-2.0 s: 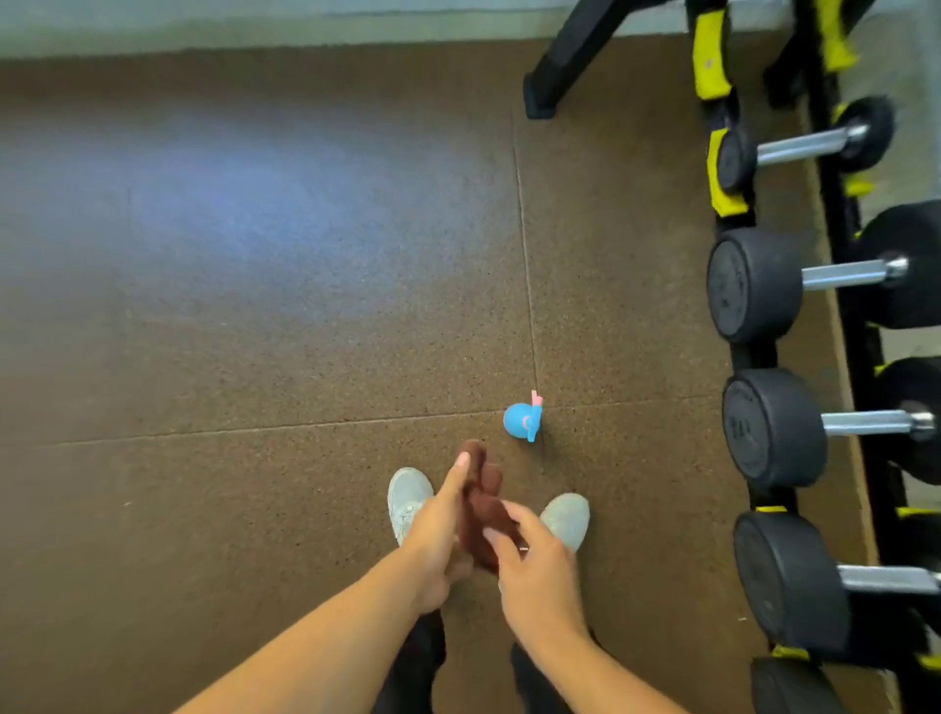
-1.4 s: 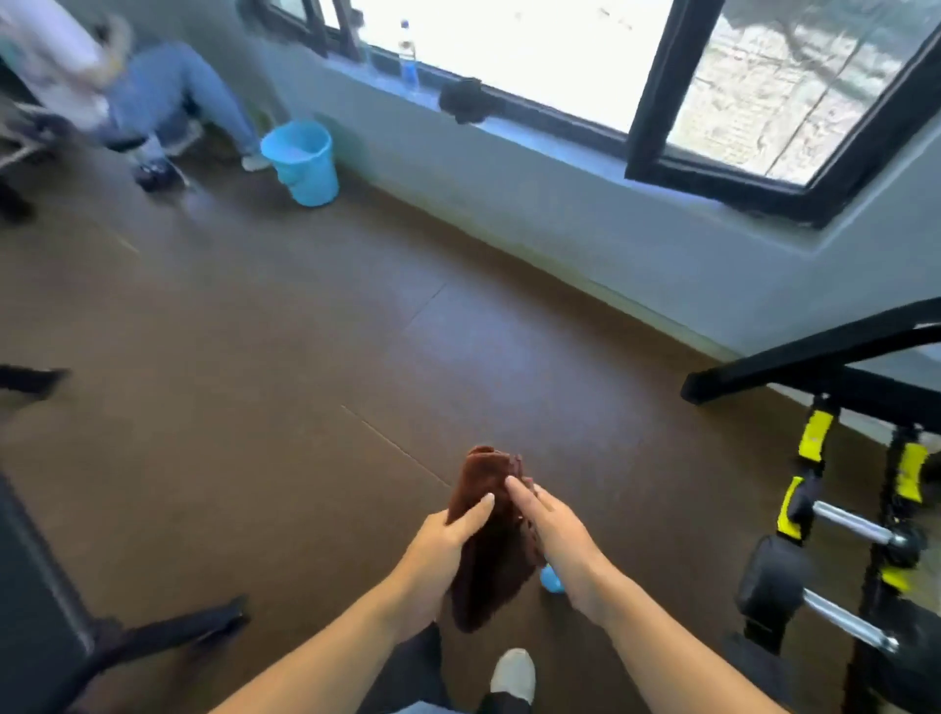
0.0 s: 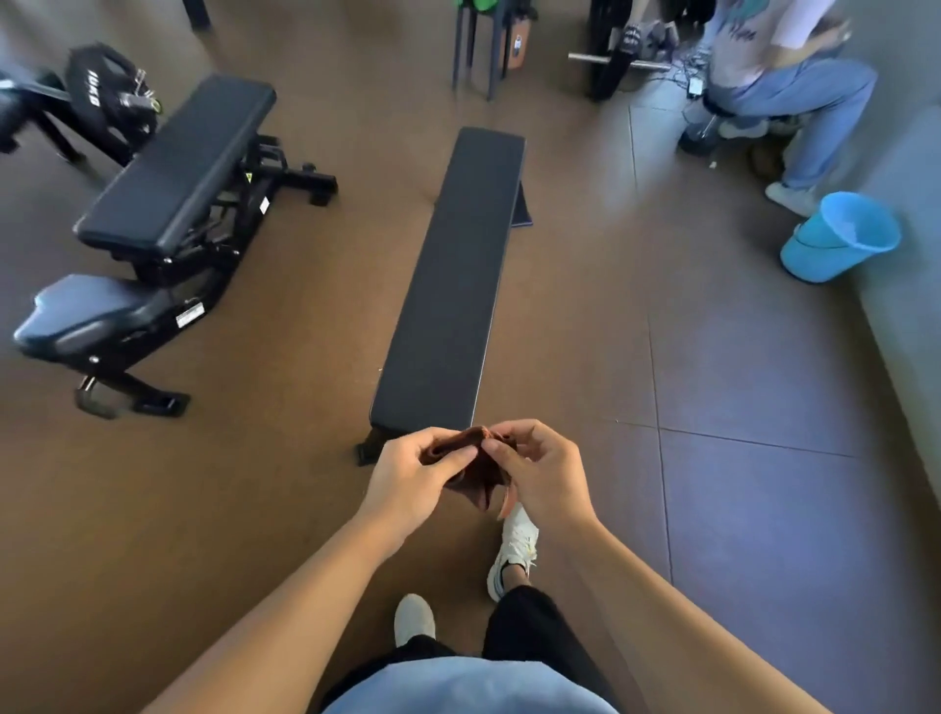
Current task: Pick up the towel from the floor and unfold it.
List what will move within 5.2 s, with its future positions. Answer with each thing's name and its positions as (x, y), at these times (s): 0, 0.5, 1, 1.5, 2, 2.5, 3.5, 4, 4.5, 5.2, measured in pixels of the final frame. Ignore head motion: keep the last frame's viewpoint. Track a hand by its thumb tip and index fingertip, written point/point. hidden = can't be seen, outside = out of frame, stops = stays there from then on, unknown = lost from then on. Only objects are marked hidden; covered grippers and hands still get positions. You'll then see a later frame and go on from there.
brown towel: (476, 468) (510, 367) (515, 315) (479, 302) (470, 301) (453, 303) (455, 307) (449, 314) (471, 303) (476, 307)
left hand: (469, 443)/(470, 437) (494, 350)/(494, 320) (492, 277)/(516, 276) (449, 273)/(458, 268) (441, 272)/(448, 263) (431, 272)/(433, 264) (431, 276)/(428, 266) (432, 293)/(427, 298) (446, 273)/(450, 279) (378, 312)/(361, 320)
right hand: (491, 439)/(490, 432) (521, 331)/(516, 323) (511, 278)/(502, 269) (494, 259)/(490, 249) (457, 249)/(454, 244) (465, 256)/(462, 256) (457, 250)/(459, 252) (462, 272)/(446, 271) (478, 265)/(465, 269) (507, 250)/(501, 255)

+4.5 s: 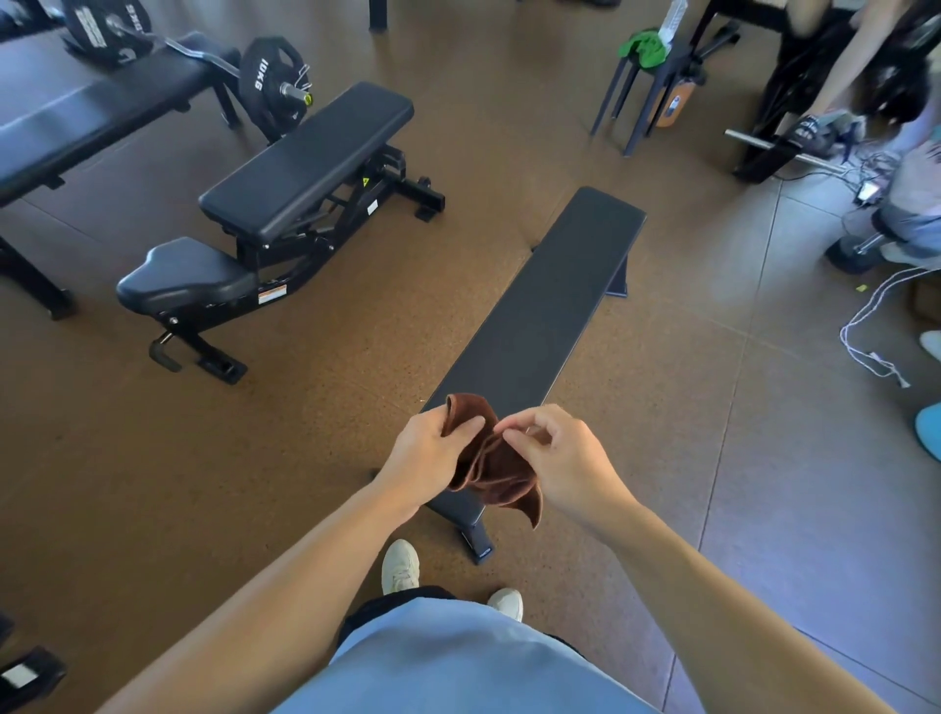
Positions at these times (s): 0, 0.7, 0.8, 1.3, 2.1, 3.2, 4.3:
brown towel: (493, 462) (499, 463) (511, 472) (464, 470) (407, 367) (441, 300) (466, 393)
left hand: (478, 415)/(483, 417) (400, 420)/(380, 419) (405, 426)/(384, 427) (363, 444)/(362, 446) (358, 325)/(369, 319) (347, 328)/(327, 321) (419, 361)/(389, 339)
right hand: (514, 425)/(496, 427) (548, 431)/(538, 437) (559, 422)/(550, 431) (532, 443)/(522, 454) (409, 339)/(407, 341) (479, 246)/(481, 256) (424, 342)/(429, 346)

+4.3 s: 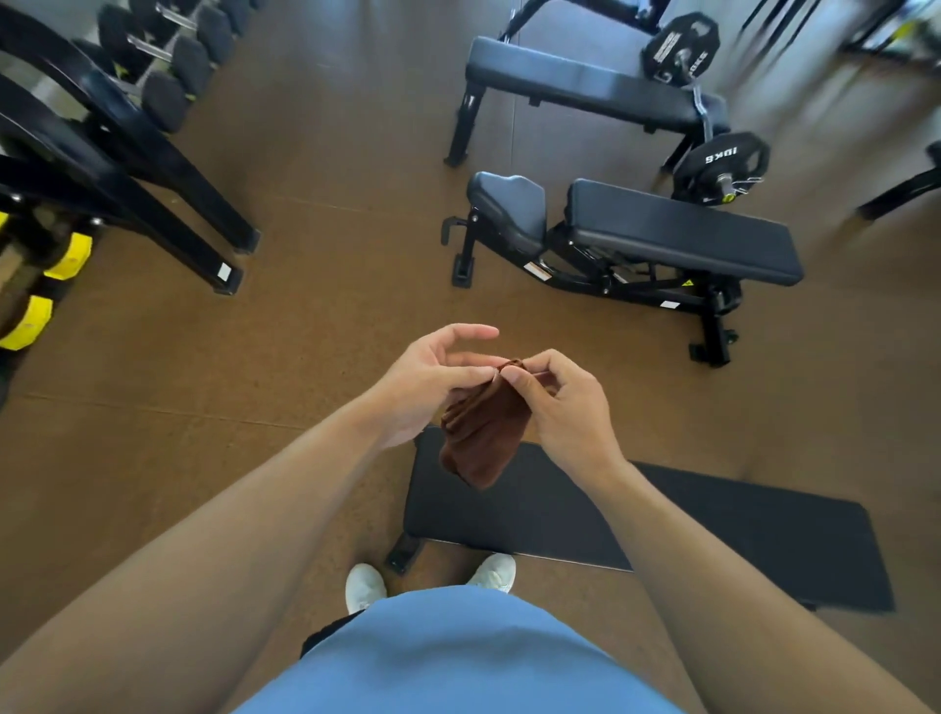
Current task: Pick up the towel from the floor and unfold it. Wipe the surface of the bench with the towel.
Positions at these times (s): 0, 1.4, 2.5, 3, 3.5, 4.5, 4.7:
brown towel: (484, 430) (448, 465) (449, 474) (447, 503) (454, 466) (511, 521) (514, 480)
left hand: (490, 371)/(498, 337) (415, 503)/(426, 491) (422, 458)/(422, 439) (429, 509)/(428, 511) (457, 447)/(448, 431) (475, 523)/(466, 454) (477, 526)/(465, 454)
right hand: (509, 366)/(509, 373) (465, 505)/(464, 501) (442, 451)/(446, 436) (432, 562)/(441, 512) (469, 460)/(460, 443) (487, 532)/(495, 507) (493, 478)/(498, 453)

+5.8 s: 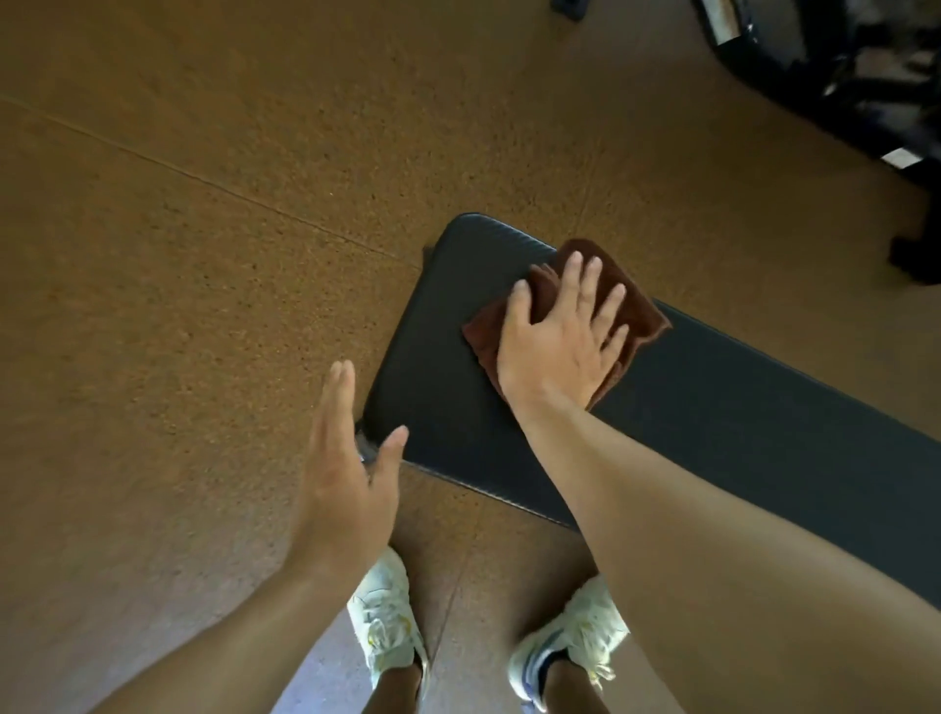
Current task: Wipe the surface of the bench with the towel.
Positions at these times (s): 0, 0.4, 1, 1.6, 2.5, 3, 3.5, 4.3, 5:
brown towel: (565, 321) (479, 411) (757, 394) (761, 460) (741, 396) (640, 509) (785, 660) (839, 607) (856, 471)
left hand: (403, 428)/(346, 358) (429, 437)/(385, 358) (651, 516)/(630, 388) (646, 541)/(631, 396) (642, 538)/(627, 432) (576, 566)/(529, 506) (738, 647)/(727, 621) (788, 688)/(783, 636) (774, 547)/(797, 445)
right hand: (526, 283)/(580, 253) (436, 451)/(419, 394) (749, 345)/(759, 319) (730, 450)/(729, 404) (725, 359)/(750, 330) (600, 553)/(591, 496) (835, 576)/(782, 588) (906, 661)/(834, 634) (816, 455)/(840, 404)

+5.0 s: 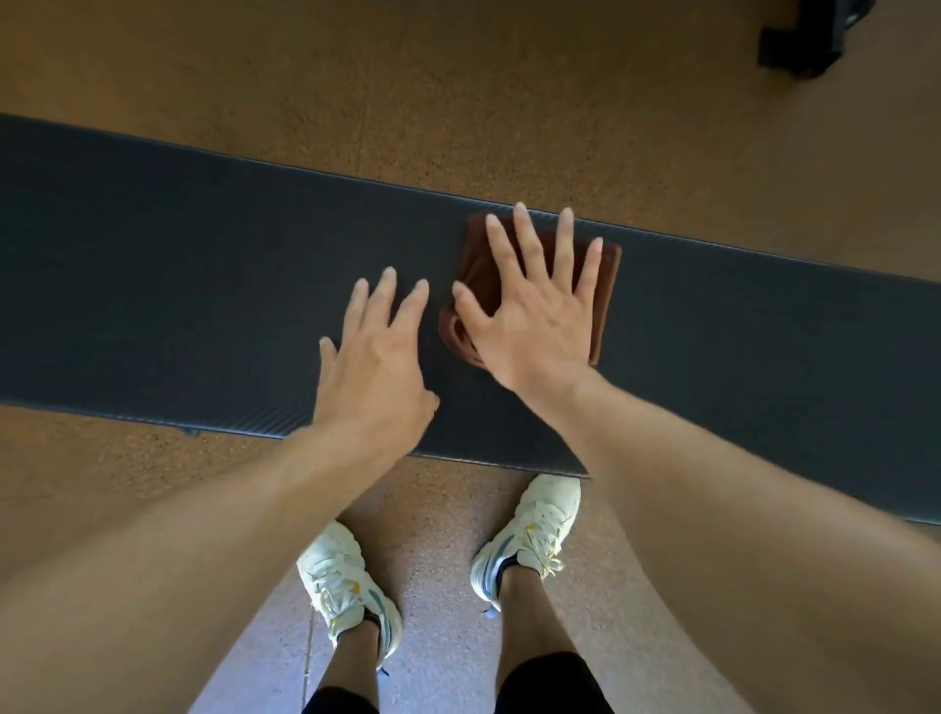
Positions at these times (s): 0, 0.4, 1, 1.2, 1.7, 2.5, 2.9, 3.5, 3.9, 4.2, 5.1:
brown towel: (532, 291) (527, 420) (545, 302) (529, 407) (428, 250) (655, 265) (638, 441) (716, 345) (795, 289) (774, 305) (564, 436)
left hand: (428, 397)/(415, 275) (452, 414)/(436, 250) (448, 409)/(437, 247) (449, 407)/(436, 244) (326, 491)/(274, 411) (552, 408)/(543, 318) (577, 435)/(533, 338) (578, 442)/(532, 337) (578, 441)/(531, 335) (597, 437)/(539, 335) (518, 468)/(493, 387)
right hand: (464, 284)/(502, 219) (448, 469)/(494, 378) (475, 360)/(510, 267) (484, 488)/(482, 391) (353, 233)/(409, 184) (620, 244)/(660, 202) (614, 483)/(613, 422) (685, 386)/(704, 324) (776, 302)/(806, 246) (731, 320)/(761, 278) (567, 483)/(536, 431)

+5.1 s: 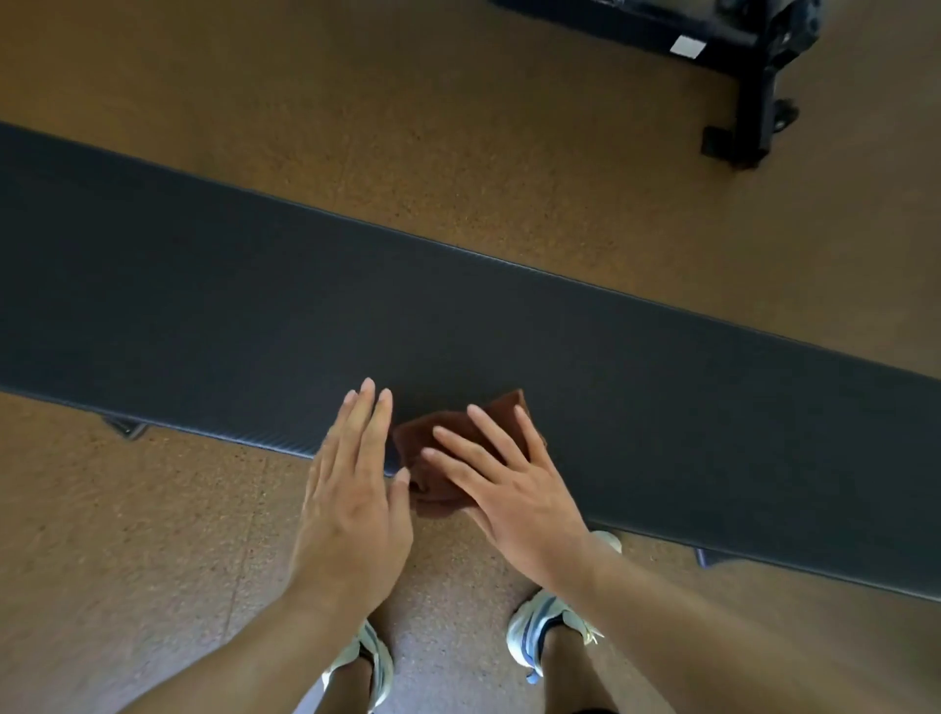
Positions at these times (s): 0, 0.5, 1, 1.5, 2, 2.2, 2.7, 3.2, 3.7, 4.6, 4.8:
brown towel: (463, 452) (747, 370) (709, 482) (739, 393) (609, 308) (548, 401) (816, 368) (860, 507) outside outside outside
left hand: (403, 473)/(382, 390) (645, 480)/(627, 343) (643, 482)/(623, 350) (643, 475)/(632, 353) (512, 495)/(485, 416) (530, 470)/(500, 409) (778, 507)/(770, 410) (813, 507)/(826, 381) (871, 512)/(814, 379) (902, 540)/(846, 512) (868, 520)/(811, 472)
right hand: (463, 500)/(434, 443) (720, 361)/(743, 326) (714, 527)/(694, 468) (701, 407)/(731, 370) (577, 308)/(598, 261) (540, 444)/(521, 390) (808, 386)/(808, 335) (852, 542)/(847, 480) outside outside outside

